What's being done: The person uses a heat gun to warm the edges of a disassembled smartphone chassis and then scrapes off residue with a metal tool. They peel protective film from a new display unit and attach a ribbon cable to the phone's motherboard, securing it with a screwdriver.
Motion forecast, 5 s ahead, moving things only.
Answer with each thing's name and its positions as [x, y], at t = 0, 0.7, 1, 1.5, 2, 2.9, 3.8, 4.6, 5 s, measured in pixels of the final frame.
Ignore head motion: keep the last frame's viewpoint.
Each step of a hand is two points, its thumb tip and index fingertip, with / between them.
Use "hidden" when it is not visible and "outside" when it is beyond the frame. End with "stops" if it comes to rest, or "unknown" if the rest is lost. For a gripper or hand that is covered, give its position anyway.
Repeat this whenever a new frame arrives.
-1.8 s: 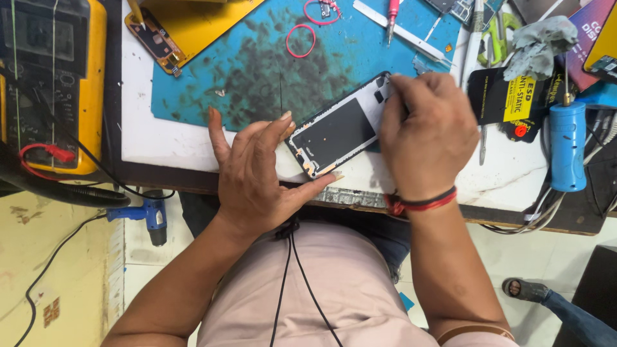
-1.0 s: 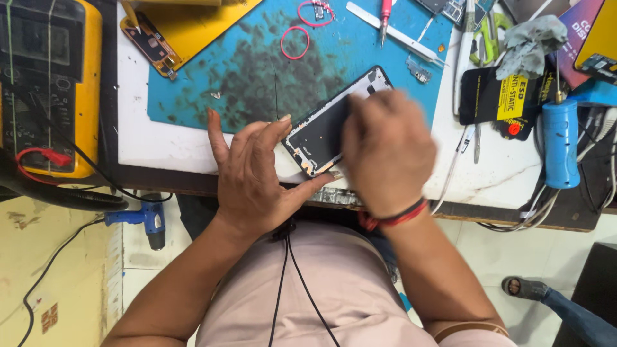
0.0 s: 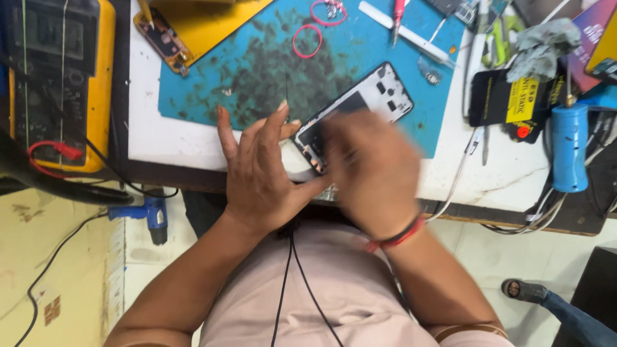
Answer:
pink-handled scraper blade: hidden hidden hidden hidden hidden [414, 90] hidden hidden [506, 102]
left hand: [335, 180]/[280, 109] [342, 180]/[285, 109] [342, 179]/[286, 109] [339, 180]/[288, 107] [333, 180]/[285, 109] [348, 175]/[290, 104] [329, 169]/[291, 105] [321, 157]/[301, 64] [351, 168]/[347, 119]
right hand: [335, 141]/[332, 127] [388, 77]/[392, 73] [378, 86]/[381, 83] [344, 116]/[346, 106] [327, 129]/[327, 118] [398, 69]/[400, 69] [318, 135]/[317, 125] [488, 90]/[489, 81] [444, 61]/[450, 42]

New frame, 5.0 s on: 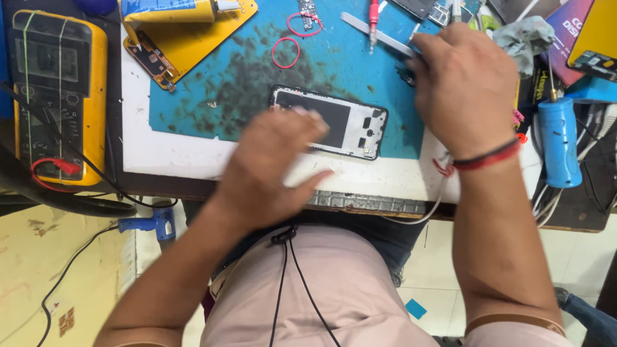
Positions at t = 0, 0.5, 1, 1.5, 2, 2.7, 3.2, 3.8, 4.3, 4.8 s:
smartphone chassis: [329, 122] [319, 121] [295, 115] [294, 114] [319, 122] [322, 122] [320, 122] [318, 116] [318, 118] [315, 113]
metal tweezers: [388, 40] [432, 74] [339, 88] [339, 85] [424, 116] [425, 173] [416, 176] [316, 155] [311, 158] [314, 150]
left hand: [329, 169]/[320, 122] [346, 171]/[340, 142] [345, 165]/[340, 137] [343, 168]/[339, 142] [344, 166]/[339, 142] [345, 167]/[340, 141] [301, 186]/[278, 184] [282, 150]/[239, 74] [282, 150]/[241, 73] [277, 147]/[257, 81]
right hand: [416, 60]/[419, 41] [389, 78]/[408, 66] [290, 97]/[292, 81] [288, 85]/[295, 71] [373, 104]/[382, 102] [387, 155]/[395, 155] [365, 174]/[369, 160] [281, 143]/[282, 134] [280, 145]/[278, 132] [281, 152]/[272, 143]

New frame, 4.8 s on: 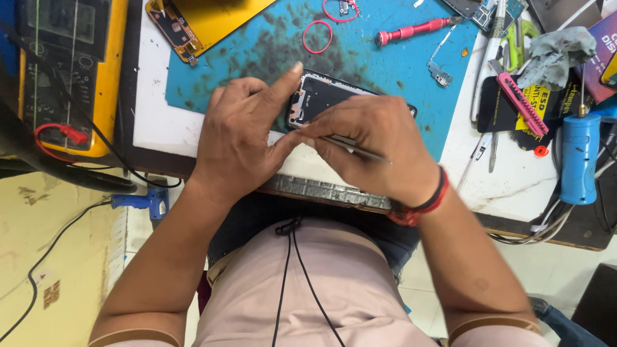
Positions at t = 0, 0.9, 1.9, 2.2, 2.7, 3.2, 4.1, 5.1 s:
smartphone chassis: [347, 106] [357, 112] [417, 85] [298, 108] [463, 331] [335, 117] [347, 109] [321, 96]
new display panel with yellow backing: [610, 71] [610, 71] [610, 71] [610, 71] [610, 71] [610, 71] outside [548, 108]
metal tweezers: [347, 146] [460, 165] [492, 186] [453, 173] [475, 120] [514, 41] stops
left hand: [302, 138]/[295, 66] [311, 133]/[304, 95] [400, 139]/[421, 15] [194, 52]/[311, 42] [335, 165]/[432, 177] [251, 75]/[338, 48] [266, 81]/[362, 68] [306, 141]/[285, 150]
right hand: [313, 144]/[305, 134] [435, 171]/[423, 161] [488, 171]/[494, 157] [436, 162]/[458, 141] [435, 119]/[506, 76] [392, 151]/[372, 134] [576, 84]/outside [498, 168]/[567, 165]

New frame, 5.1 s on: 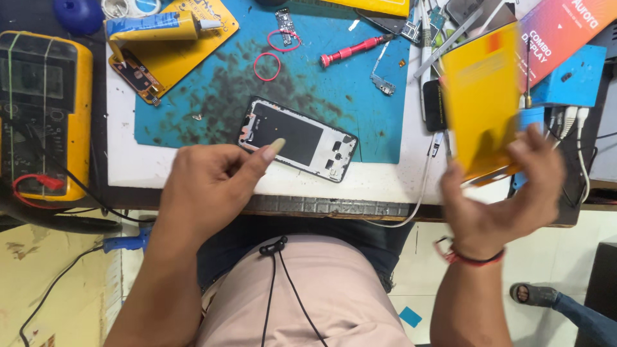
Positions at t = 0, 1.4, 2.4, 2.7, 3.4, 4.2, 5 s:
new display panel with yellow backing: [484, 104] [340, 182] [353, 170] [352, 169] [348, 171] [367, 135] [333, 156]
left hand: [278, 160]/[263, 171] [315, 154]/[324, 129] [298, 132]/[309, 108] [304, 146]/[312, 119] [331, 186]/[310, 144] [357, 202]/[345, 170] [332, 212]/[322, 146]
right hand: [458, 163]/[512, 152] [357, 192]/[384, 176] [467, 174]/[436, 148] [393, 197]/[389, 188] [391, 197]/[386, 185] [393, 190]/[392, 181] [384, 194]/[378, 178]

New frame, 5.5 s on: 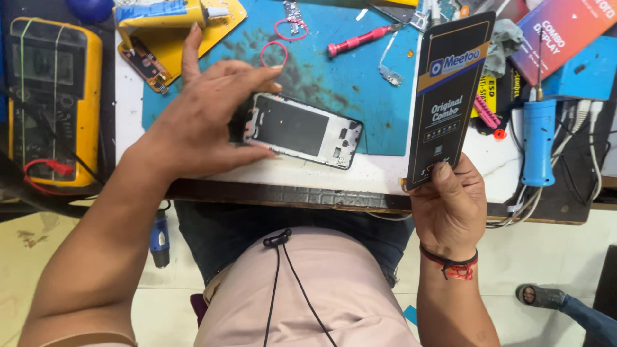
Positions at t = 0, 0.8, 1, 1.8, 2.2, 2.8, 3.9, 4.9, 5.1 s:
smartphone chassis: [304, 131] [294, 107] [281, 115] [300, 121] [294, 125] [293, 123] [308, 122] [297, 127] [302, 126]
new display panel with yellow backing: [448, 100] [361, 104] [330, 110] [303, 116] [293, 121] [293, 118] [307, 118] [295, 122] [301, 122]
left hand: [270, 156]/[282, 61] [232, 85]/[305, 67] [240, 90]/[302, 82] [252, 117]/[316, 79] [302, 127]/[317, 70] [302, 122]/[323, 68] [317, 128]/[325, 93] [322, 125]/[301, 81] [323, 134]/[308, 89]
right hand: [446, 165]/[434, 148] [371, 175]/[370, 164] [350, 178]/[350, 167] [335, 180]/[341, 154] [337, 179]/[351, 150] [342, 175]/[331, 175] [364, 172]/[351, 152] [347, 167]/[334, 142] [343, 174]/[338, 141]

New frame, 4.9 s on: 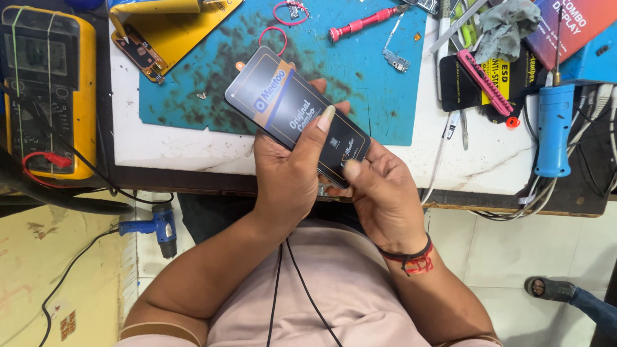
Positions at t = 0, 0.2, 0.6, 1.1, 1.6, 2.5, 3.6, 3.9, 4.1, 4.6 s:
smartphone chassis: [299, 121] [304, 120] [328, 125] [275, 126] [277, 136] [281, 150] [223, 138] [197, 153] [144, 155] [282, 132]
new display panel with yellow backing: [298, 116] [304, 115] [331, 121] hidden hidden hidden hidden hidden hidden hidden
yellow printed card pack: hidden hidden hidden hidden hidden hidden hidden hidden [325, 88] [328, 111]
left hand: [325, 118]/[303, 72] [326, 128]/[310, 80] [280, 114]/[307, 73] [312, 137]/[308, 69] [321, 148]/[313, 83] [327, 161]/[313, 98] [263, 148]/[249, 83] [228, 153]/[210, 93] [181, 153]/[164, 95] [285, 131]/[288, 88]
right hand: [353, 161]/[339, 135] [348, 169]/[343, 134] [356, 176]/[369, 153] [383, 152]/[361, 146] [371, 156]/[354, 144] [360, 162]/[354, 149] [351, 79]/[359, 62] unknown

